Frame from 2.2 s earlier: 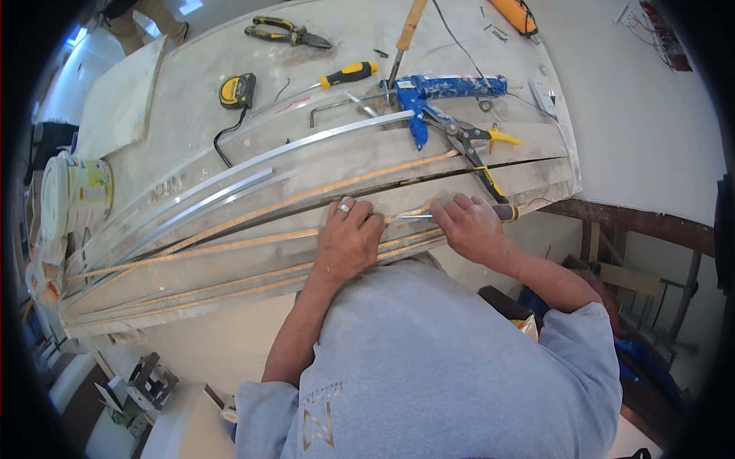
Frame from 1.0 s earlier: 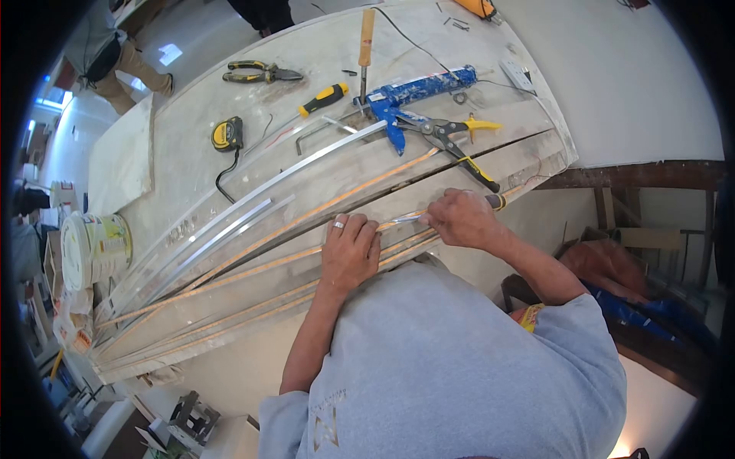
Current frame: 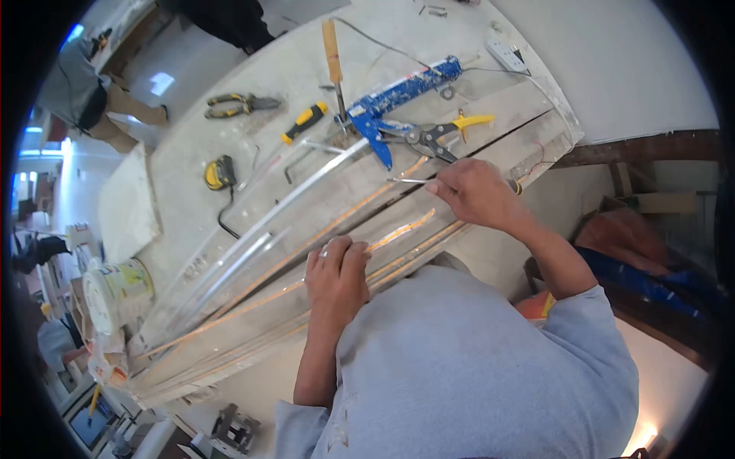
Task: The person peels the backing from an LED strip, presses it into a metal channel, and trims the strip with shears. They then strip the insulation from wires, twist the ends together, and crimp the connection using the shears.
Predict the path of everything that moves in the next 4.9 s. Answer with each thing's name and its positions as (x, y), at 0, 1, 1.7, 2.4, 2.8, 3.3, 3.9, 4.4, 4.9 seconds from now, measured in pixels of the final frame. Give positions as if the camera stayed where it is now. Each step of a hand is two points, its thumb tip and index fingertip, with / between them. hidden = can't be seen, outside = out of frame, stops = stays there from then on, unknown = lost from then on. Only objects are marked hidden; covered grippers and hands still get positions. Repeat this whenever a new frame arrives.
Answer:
metal channel with orange LED strip and red wire lead: (266, 301) (169, 389) (166, 363) (181, 343) (184, 332) (186, 320) (188, 338) stops
screwdriver with brown and yellow handle: (450, 184) (354, 261) stops
left hand: (364, 253)/(364, 245) (278, 281)/(263, 260) (280, 261)/(259, 254) (291, 243)/(284, 233) (288, 234)/(285, 217) (289, 238)/(280, 226) (294, 260)/(287, 254) stops
right hand: (436, 187)/(451, 189) (305, 267)/(290, 252) (305, 257)/(293, 218) (315, 232)/(314, 224) (318, 218)/(323, 215) (341, 223)/(336, 216) (331, 251)/(330, 228) (332, 251)/(330, 237) (328, 251)/(325, 237)

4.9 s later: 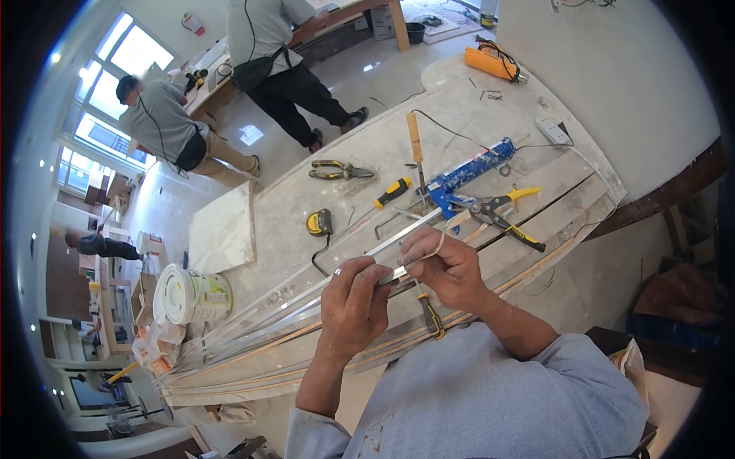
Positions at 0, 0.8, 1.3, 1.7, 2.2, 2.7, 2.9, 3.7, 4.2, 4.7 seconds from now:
metal channel with orange LED strip and red wire lead: (293, 314) (283, 329) (304, 333) (333, 318) (345, 315) (355, 319) (354, 320) (349, 316) (340, 316) (332, 315)
screwdriver with brown and yellow handle: (423, 297) (423, 297) (423, 297) (423, 297) (454, 310) (536, 165) (530, 159) stops
shears with yellow and black handles: (490, 210) (490, 210) (490, 210) (490, 210) (490, 210) (490, 210) (490, 210) (503, 203) (506, 292) (486, 321)
left hand: (383, 278)/(384, 267) (386, 276)/(382, 256) (420, 284)/(416, 263) (433, 286)/(432, 267) (438, 288)/(431, 268) (453, 283)/(451, 285) (448, 286)/(452, 285) (449, 284)/(453, 283) (450, 277)/(454, 276) (454, 273)/(458, 270)
right hand: (409, 265)/(408, 258) (418, 244)/(408, 244) (460, 242)/(460, 252) (452, 292)/(457, 293) (457, 325)/(464, 304) (546, 170)/(543, 158) (541, 167)/(535, 156) (529, 218)/(505, 186) (505, 320)/(508, 290) (482, 346)/(490, 326)

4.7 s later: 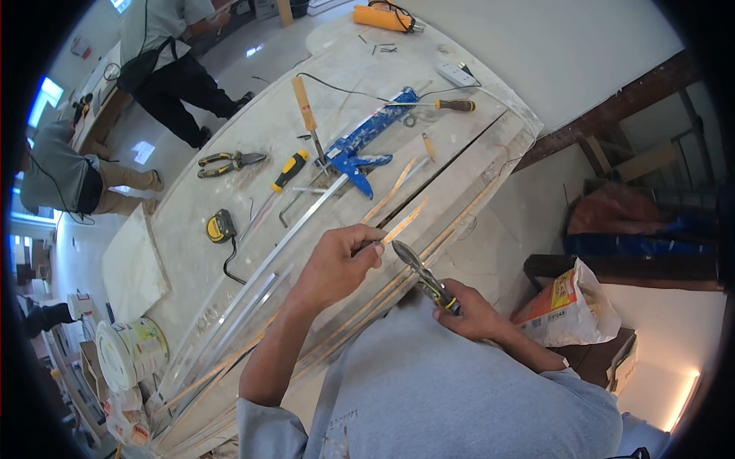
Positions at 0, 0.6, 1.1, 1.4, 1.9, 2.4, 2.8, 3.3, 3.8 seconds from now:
metal channel with orange LED strip and red wire lead: (262, 334) (267, 330) (268, 331) (268, 331) (268, 333) (269, 332) (265, 335) (261, 340) (252, 357)

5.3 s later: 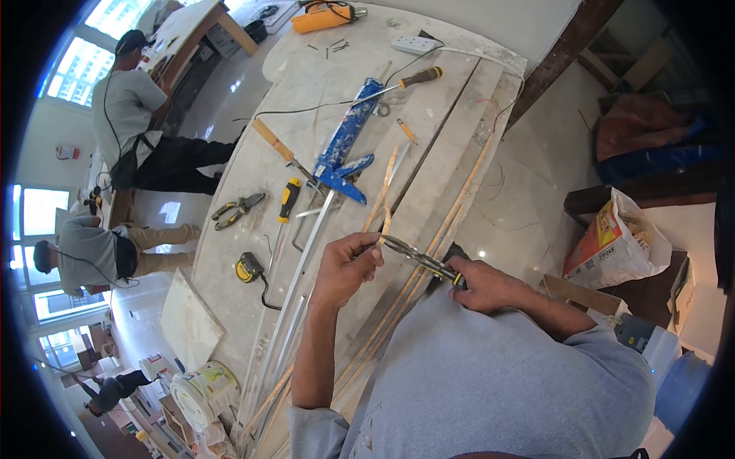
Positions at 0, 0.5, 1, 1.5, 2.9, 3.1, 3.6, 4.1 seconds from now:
metal channel with orange LED strip and red wire lead: (286, 374) (290, 386) (311, 360) (329, 353) (313, 366) (315, 370) (318, 367) (310, 363)
shears with yellow and black handles: (434, 265) (449, 236) (443, 138) (388, 107) stops
left hand: (378, 246)/(382, 236) (380, 255)/(381, 234) (389, 257)/(377, 256) (402, 264)/(394, 262) (371, 291)/(367, 287) (372, 296)/(364, 294) (374, 298)/(365, 295) (367, 292)/(359, 288)
right hand: (453, 291)/(450, 269) (454, 269)/(452, 249) (471, 157)/(454, 126) (416, 104)/(373, 85) (432, 244)/(409, 225) (419, 263)/(397, 240) (407, 264)/(400, 249) (398, 253)/(395, 243)

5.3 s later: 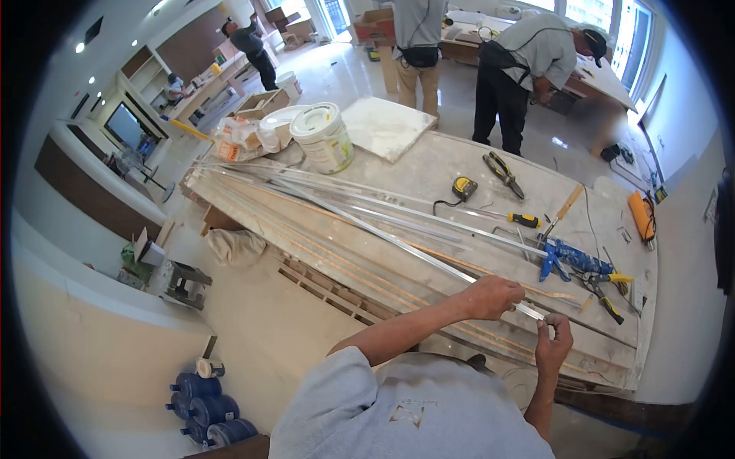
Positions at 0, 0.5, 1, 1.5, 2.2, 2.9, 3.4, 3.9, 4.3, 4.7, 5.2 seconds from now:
metal channel with orange LED strip and red wire lead: (408, 248) (422, 277) (432, 278) (465, 275) (400, 242) (366, 223) (273, 129) (347, 187) (448, 272) (470, 291) (474, 285)
left hand: (510, 309)/(511, 299) (530, 319)/(534, 309) (530, 320)/(536, 311) (529, 319)/(529, 312) (522, 326)/(534, 317) (320, 205)/(311, 202) (169, 111)/(169, 110) (256, 21)/(264, 10) (446, 276)/(460, 269) (460, 288)/(468, 283) (517, 319)/(532, 307)
right hand: (542, 320)/(547, 321) (556, 345)/(562, 335) (550, 343)/(555, 334) (542, 354)/(546, 348) (506, 299)/(508, 289) (472, 287)/(471, 278) (500, 220)/(511, 195) (464, 316)/(474, 304) (489, 361)/(499, 354) (556, 346)/(544, 346) (568, 330)/(559, 332)

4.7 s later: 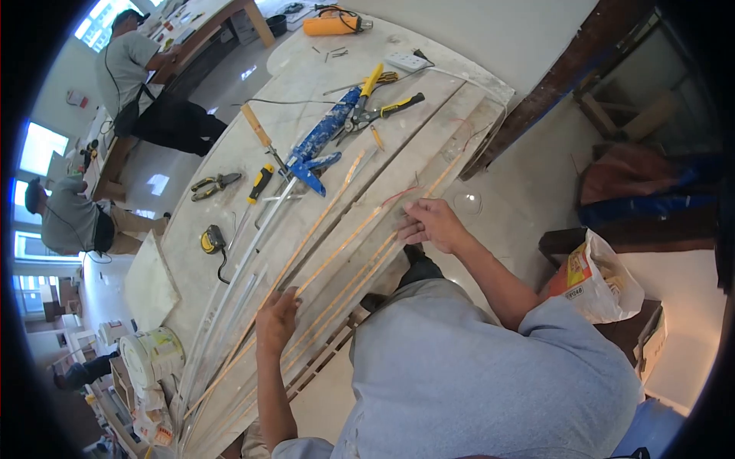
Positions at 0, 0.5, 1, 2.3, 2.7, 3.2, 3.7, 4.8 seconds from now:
metal channel with orange LED strip and red wire lead: (304, 287) (294, 291) (298, 277) (293, 271) (293, 260) (293, 259) (292, 258) (298, 260)
left hand: (298, 299)/(295, 288) (350, 246)/(342, 225) (371, 211)/(365, 203) (372, 195)/(369, 188) (376, 190)/(379, 196) (382, 183)/(382, 189) (383, 181)/(384, 188) (401, 153)/(400, 160)
right hand: (406, 199)/(401, 211) (394, 175)/(393, 186) (406, 196)/(406, 199) (412, 173)/(417, 176) (416, 168)/(415, 161) (419, 137)/(419, 129) (420, 169)/(419, 161) (412, 174)/(411, 165)

